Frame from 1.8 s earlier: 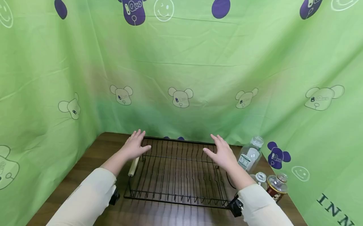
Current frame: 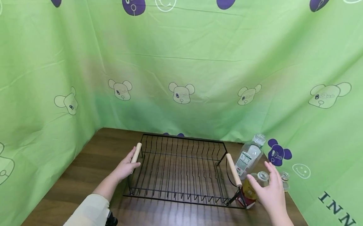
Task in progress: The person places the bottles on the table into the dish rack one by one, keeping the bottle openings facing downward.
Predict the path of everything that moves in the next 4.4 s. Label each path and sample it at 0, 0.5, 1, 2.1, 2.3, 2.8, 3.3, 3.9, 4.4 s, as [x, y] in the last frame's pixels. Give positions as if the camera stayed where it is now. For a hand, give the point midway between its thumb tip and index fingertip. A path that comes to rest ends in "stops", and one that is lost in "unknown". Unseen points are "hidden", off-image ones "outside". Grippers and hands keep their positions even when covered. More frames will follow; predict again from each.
bottle with yellow and red label: [252, 191] [252, 191] [253, 190] [261, 165] [257, 157] [233, 147] [214, 146] [196, 150] [183, 156]
left hand: [147, 155] [147, 155] [147, 155] [147, 155] [147, 155] [147, 154] [147, 154] [151, 150] [173, 145]
right hand: [267, 169] [271, 181] [268, 184] [277, 157] [273, 149] [249, 138] [227, 136] [207, 140] [193, 146]

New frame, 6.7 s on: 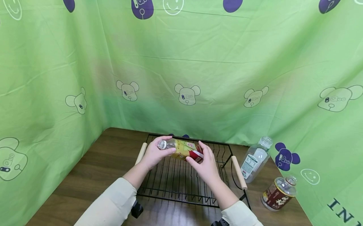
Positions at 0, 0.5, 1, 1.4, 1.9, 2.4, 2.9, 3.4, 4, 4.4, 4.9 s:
bottle with yellow and red label: [182, 149] [185, 145] [189, 147] [190, 146] [183, 143] [173, 146] [171, 150] stops
left hand: [183, 143] [182, 143] [186, 151] [184, 151] [155, 147] [152, 149] stops
right hand: [203, 149] [210, 144] [214, 141] [214, 137] [202, 130] [187, 131] [182, 135] [182, 135] [180, 137] [184, 136] [202, 131]

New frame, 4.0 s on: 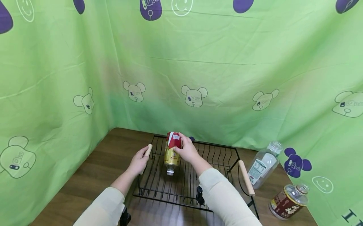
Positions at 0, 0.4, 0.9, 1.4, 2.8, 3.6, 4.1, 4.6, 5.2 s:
bottle with maroon label: [288, 202] [288, 202] [288, 202] [288, 202] [288, 202] [290, 202] [299, 196] [299, 179] [277, 161]
right hand: [186, 139] [190, 138] [209, 134] [241, 137] [318, 189] [309, 198] [318, 191] [318, 172] [293, 154]

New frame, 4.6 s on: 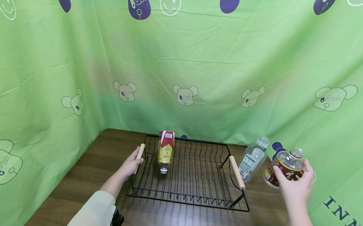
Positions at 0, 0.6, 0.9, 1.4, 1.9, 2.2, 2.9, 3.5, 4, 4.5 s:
bottle with maroon label: [284, 169] [264, 154] [248, 150] [229, 150] [211, 151] [201, 154] [187, 159] [186, 161] [187, 159] [185, 154]
right hand: [302, 163] [278, 147] [263, 143] [241, 141] [222, 143] [210, 147] [194, 156] [192, 160] [197, 156] [210, 150]

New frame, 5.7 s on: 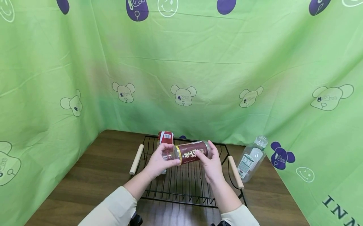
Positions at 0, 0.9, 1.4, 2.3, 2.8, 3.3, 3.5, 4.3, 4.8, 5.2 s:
left hand: [186, 153] [153, 146] [149, 151] stops
right hand: [212, 146] [208, 138] [200, 141] [196, 141] [197, 140] [196, 138] [196, 137] [210, 132] unknown

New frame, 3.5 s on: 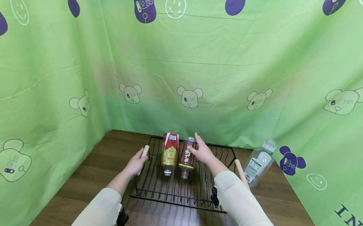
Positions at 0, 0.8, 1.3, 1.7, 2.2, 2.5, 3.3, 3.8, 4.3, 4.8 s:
clear bottle with white and green label: [259, 164] [259, 164] [259, 164] [259, 164] [259, 164] [259, 164] [259, 164] [260, 164] [262, 154] [260, 142]
right hand: [202, 139] [216, 134] unknown

